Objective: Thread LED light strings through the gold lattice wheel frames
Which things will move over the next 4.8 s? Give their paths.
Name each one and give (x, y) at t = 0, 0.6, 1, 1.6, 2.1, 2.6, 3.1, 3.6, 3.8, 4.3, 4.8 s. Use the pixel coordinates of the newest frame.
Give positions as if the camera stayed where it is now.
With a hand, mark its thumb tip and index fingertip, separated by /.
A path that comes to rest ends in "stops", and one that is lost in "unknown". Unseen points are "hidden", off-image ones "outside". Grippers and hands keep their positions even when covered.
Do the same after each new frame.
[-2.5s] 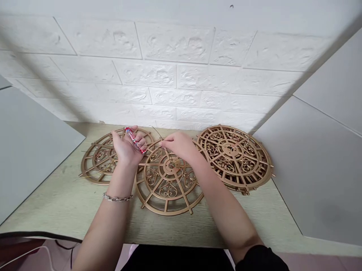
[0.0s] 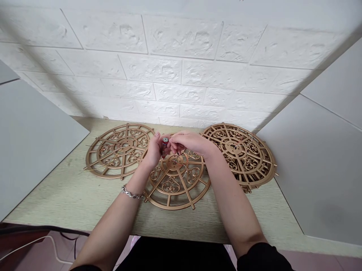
red battery: (165, 145) (165, 148) (162, 148) (159, 150) (161, 150) (163, 151) (163, 151) (164, 152) (165, 153) (165, 153) (160, 150)
left hand: (159, 127)/(168, 146) (169, 139)/(173, 150) (164, 137)/(163, 146) (156, 137)/(151, 141) (156, 139)/(153, 142) (159, 139)/(154, 142) (161, 139)/(156, 143) (162, 139)/(157, 143) (164, 140)/(159, 144) (164, 140)/(158, 144) (158, 137)/(154, 141)
right hand: (170, 142)/(175, 151) (170, 144)/(176, 152) (169, 136)/(168, 146) (188, 144)/(181, 148) (169, 165)/(171, 166) (168, 166)/(171, 166) (167, 168)/(170, 169) (169, 166)/(172, 166) (170, 166)/(174, 169) (170, 165)/(174, 166) (176, 160)/(180, 161)

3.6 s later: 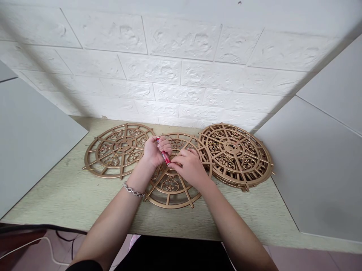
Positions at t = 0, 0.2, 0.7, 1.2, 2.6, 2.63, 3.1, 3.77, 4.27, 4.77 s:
red battery: (163, 152) (164, 153) (164, 152) (159, 149) (159, 150) (160, 150) (158, 147) (149, 135) (148, 135) (132, 133)
left hand: (162, 139)/(156, 143) (163, 140)/(158, 144) (163, 139)/(158, 144) (158, 137)/(153, 141) (158, 135)/(158, 136) (159, 135)/(159, 136) (156, 131)/(161, 133) (157, 128)/(158, 129) (156, 128)/(158, 140) (141, 124)/(144, 134)
right hand: (169, 165)/(171, 166) (169, 166)/(173, 168) (170, 164)/(173, 166) (175, 160)/(179, 161) (174, 156)/(173, 147) (174, 156)/(172, 149) (181, 148)/(178, 146) (220, 132)/(216, 132) (201, 176)/(208, 198) (205, 184)/(203, 179)

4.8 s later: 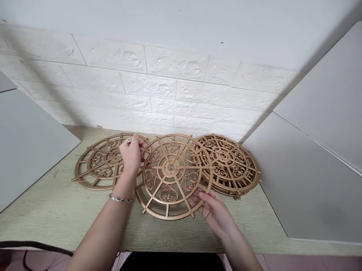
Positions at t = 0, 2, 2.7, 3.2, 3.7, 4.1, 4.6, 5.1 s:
red battery: (130, 143) (127, 191) (162, 208) (133, 176) (150, 165) (157, 164) (155, 165) (147, 168)
gold lattice wheel frame: (110, 160) (110, 160) (156, 170) (162, 170) (160, 173) stops
left hand: (139, 135)/(141, 144) (142, 186)/(140, 175) (189, 193)/(192, 183) (159, 162)/(162, 162) (156, 171)/(149, 174) (166, 168)/(160, 173) (170, 166)/(162, 174) (156, 175)/(146, 179)
right hand: (199, 192)/(197, 187) (203, 207)/(196, 196) (210, 233)/(195, 224) unknown

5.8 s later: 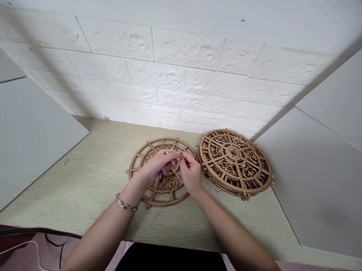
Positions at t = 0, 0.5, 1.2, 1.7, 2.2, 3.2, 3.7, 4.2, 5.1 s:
red battery: (163, 170) (153, 152) (152, 164) (161, 157) (156, 170) (171, 167) (171, 164) (171, 163) (155, 158)
left hand: (181, 153)/(177, 161) (164, 154)/(156, 161) (174, 157)/(167, 164) (178, 160)/(168, 167) (181, 155)/(167, 164) (179, 148)/(177, 164) (177, 146)/(173, 164) (178, 150)/(174, 165) (159, 144)/(154, 149)
right hand: (180, 158)/(175, 152) (173, 163)/(169, 158) (176, 159)/(173, 152) (176, 160)/(173, 152) (175, 160)/(171, 160) (181, 154)/(180, 157) (179, 156)/(178, 159) (179, 157)/(178, 160) (190, 153)/(205, 142)

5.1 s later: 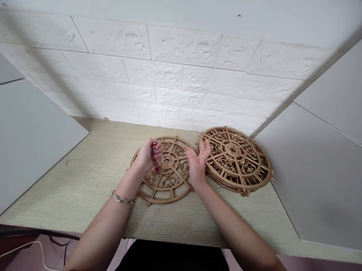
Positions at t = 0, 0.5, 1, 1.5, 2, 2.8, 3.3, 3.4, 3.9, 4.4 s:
left hand: (159, 143)/(154, 148) (150, 139)/(144, 145) (152, 140)/(146, 145) (153, 141)/(147, 146) (157, 142)/(150, 146) (157, 143)/(152, 147) (152, 142)/(148, 146) stops
right hand: (190, 151)/(205, 140) (176, 172)/(168, 173) (171, 171)/(168, 173) (174, 158)/(173, 160) (160, 172)/(164, 175) (169, 166)/(170, 171) (173, 159)/(163, 174) (162, 171)/(161, 182) (152, 194)/(154, 196) (152, 197)/(154, 198)

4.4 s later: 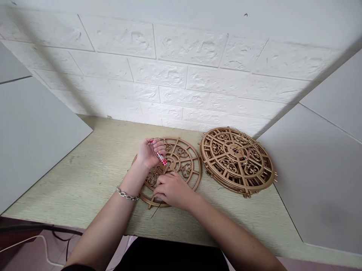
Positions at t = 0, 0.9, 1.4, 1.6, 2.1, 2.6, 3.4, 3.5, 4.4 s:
left hand: (156, 140)/(151, 144) (158, 140)/(152, 144) (160, 141)/(154, 144) (160, 139)/(156, 144) (160, 133)/(160, 150) (157, 134)/(158, 147) (161, 134)/(161, 149) (161, 133)/(161, 150) (158, 135)/(159, 141)
right hand: (154, 196)/(156, 197) (167, 165)/(168, 168) (165, 168)/(166, 170) (167, 166)/(168, 169) (170, 163)/(173, 165) (177, 163)/(176, 170) (174, 163)/(174, 168) (175, 163)/(174, 169) (195, 151)/(175, 166)

